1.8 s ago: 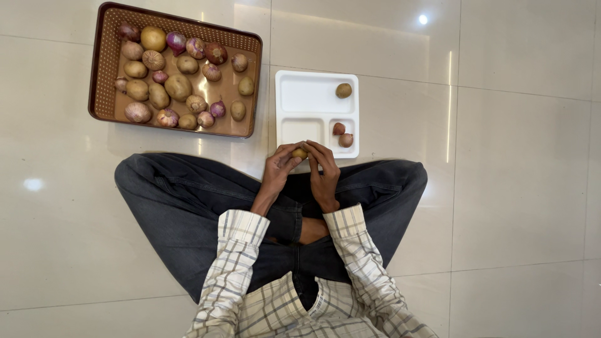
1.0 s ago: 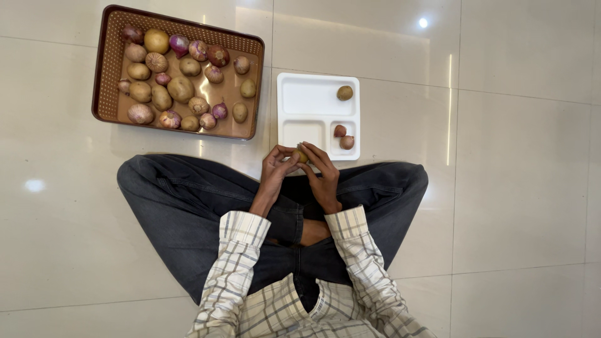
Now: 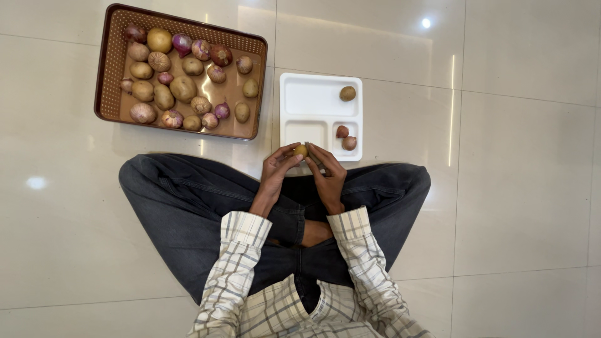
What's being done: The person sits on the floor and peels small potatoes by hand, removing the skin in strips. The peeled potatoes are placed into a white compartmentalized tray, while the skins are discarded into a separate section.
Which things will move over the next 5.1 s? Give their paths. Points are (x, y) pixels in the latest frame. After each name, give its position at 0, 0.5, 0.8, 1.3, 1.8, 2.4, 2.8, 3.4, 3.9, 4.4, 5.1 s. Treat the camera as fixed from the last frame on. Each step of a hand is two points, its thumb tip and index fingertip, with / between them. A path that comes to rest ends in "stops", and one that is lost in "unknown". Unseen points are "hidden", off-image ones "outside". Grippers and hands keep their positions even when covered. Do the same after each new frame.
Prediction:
small round yellow-brown potato: (300, 151) (295, 148) (297, 147) (299, 151) (299, 151) (300, 154) (298, 151) (294, 147) (296, 150) (295, 148) (346, 107)
small grey scraping tool: (308, 146) (306, 148) (305, 149) (308, 149) hidden hidden hidden hidden hidden hidden (332, 145)
left hand: (301, 157)/(300, 146) (295, 153)/(290, 152) (297, 153)/(291, 153) (298, 156)/(292, 155) (297, 156)/(299, 148) (297, 155)/(303, 146) (300, 157)/(304, 148) (288, 149)/(295, 139) (292, 151)/(298, 141) (289, 149)/(295, 138) (351, 112)/(344, 92)
right hand: (306, 159)/(310, 144) (305, 163)/(306, 150) (308, 159)/(312, 144) (308, 157)/(309, 146) (308, 163)/(308, 152) (307, 160)/(304, 152) (307, 161)/(300, 153) (305, 158)/(303, 147) (305, 158)/(305, 149) (305, 161)/(303, 154) (331, 150)/(334, 143)

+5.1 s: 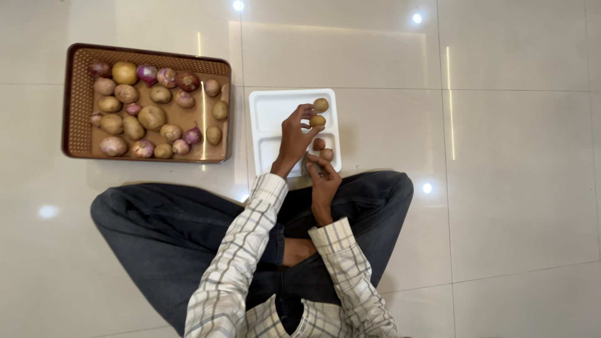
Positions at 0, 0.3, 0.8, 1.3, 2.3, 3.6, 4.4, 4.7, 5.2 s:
small oval yellow-brown potato: (214, 135) (214, 135) (214, 135) (214, 135) (214, 135) (218, 140) (263, 171) (270, 171) (274, 171)
small grey scraping tool: (309, 161) (311, 162) (309, 161) (306, 162) (261, 167) (275, 174) (287, 172) (282, 171) (281, 173)
left hand: (323, 127)/(314, 107) (321, 121)/(320, 112) (323, 118)/(317, 115) (317, 118)/(313, 115) (192, 155)/(194, 152) (229, 150)/(213, 133) (262, 179)/(261, 162) (266, 180)/(266, 163) (268, 184)/(268, 165)
right hand: (308, 166)/(310, 158) (308, 165)/(310, 158) (308, 163)/(309, 158) (308, 164)/(308, 159) (262, 171)/(262, 158) (273, 175)/(274, 166) (284, 175)/(287, 165) (278, 175)/(280, 161) (280, 179)/(280, 165)

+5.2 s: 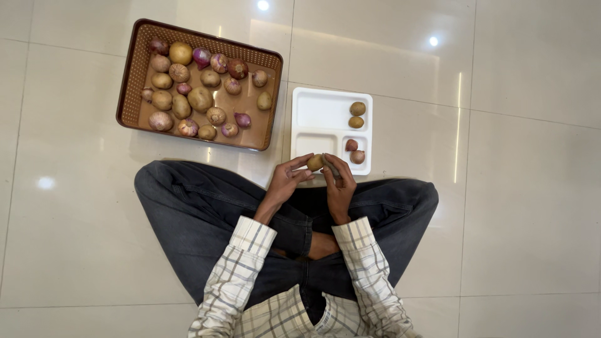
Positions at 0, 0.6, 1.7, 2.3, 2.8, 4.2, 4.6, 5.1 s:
right hand: (324, 168)/(326, 155) (321, 172)/(321, 159) (316, 177)/(313, 167) (321, 171)/(322, 159) (321, 171)/(322, 158) (320, 171)/(318, 162) stops

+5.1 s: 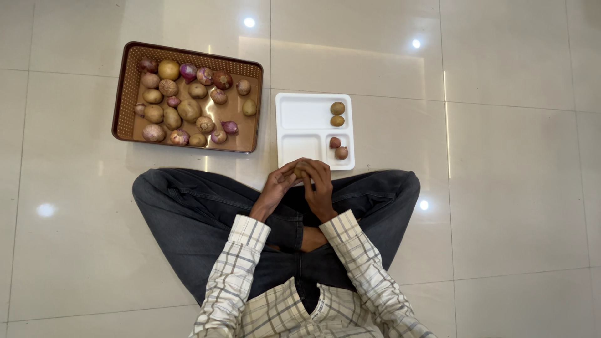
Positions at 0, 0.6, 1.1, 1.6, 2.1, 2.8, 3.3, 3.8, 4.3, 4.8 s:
small oval yellow-brown potato: (300, 172) (300, 167) (298, 165) (298, 163) (293, 161) (293, 162) (298, 167) stops
left hand: (296, 174)/(302, 160) (298, 172)/(300, 159) (298, 172)/(298, 154) (297, 173)/(297, 154) (295, 171)/(293, 153) (293, 172)/(290, 157) (297, 175)/(295, 157) stops

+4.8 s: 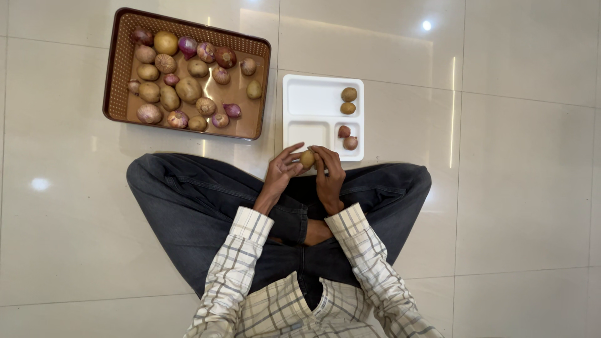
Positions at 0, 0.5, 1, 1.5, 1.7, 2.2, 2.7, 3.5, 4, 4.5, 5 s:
small oval yellow-brown potato: (307, 159) (301, 155) (301, 153) (296, 154) (299, 156) (295, 152) (302, 152) (307, 158) (303, 155) (300, 152) (305, 150)
left hand: (305, 164)/(304, 144) (301, 161)/(301, 145) (301, 162)/(298, 145) (299, 161)/(290, 152) (301, 163)/(290, 154) (298, 161)/(289, 151) (301, 163)/(299, 146) (307, 168)/(305, 146) stops
right hand: (316, 154)/(314, 146) (310, 159)/(309, 148) (309, 162)/(308, 154) (305, 165)/(304, 158) (312, 160)/(311, 152) (304, 165)/(303, 158) (308, 162)/(307, 156) (314, 158)/(312, 150) (313, 158)/(313, 147) (308, 163)/(308, 153) (299, 169)/(299, 159)

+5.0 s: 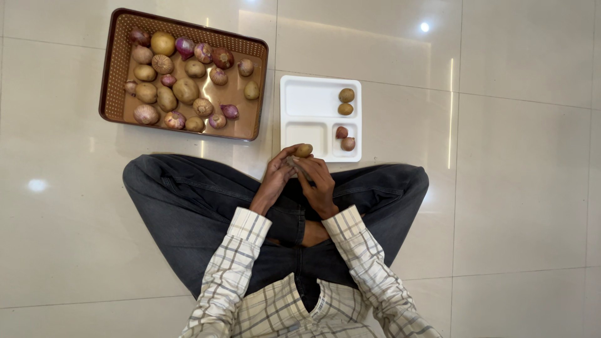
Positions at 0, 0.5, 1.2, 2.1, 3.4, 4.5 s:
right hand: (296, 169)/(296, 159) (309, 162)/(312, 152) (318, 155)/(315, 146) (313, 158)/(310, 150) (312, 158)/(312, 149) (306, 162)/(303, 154)

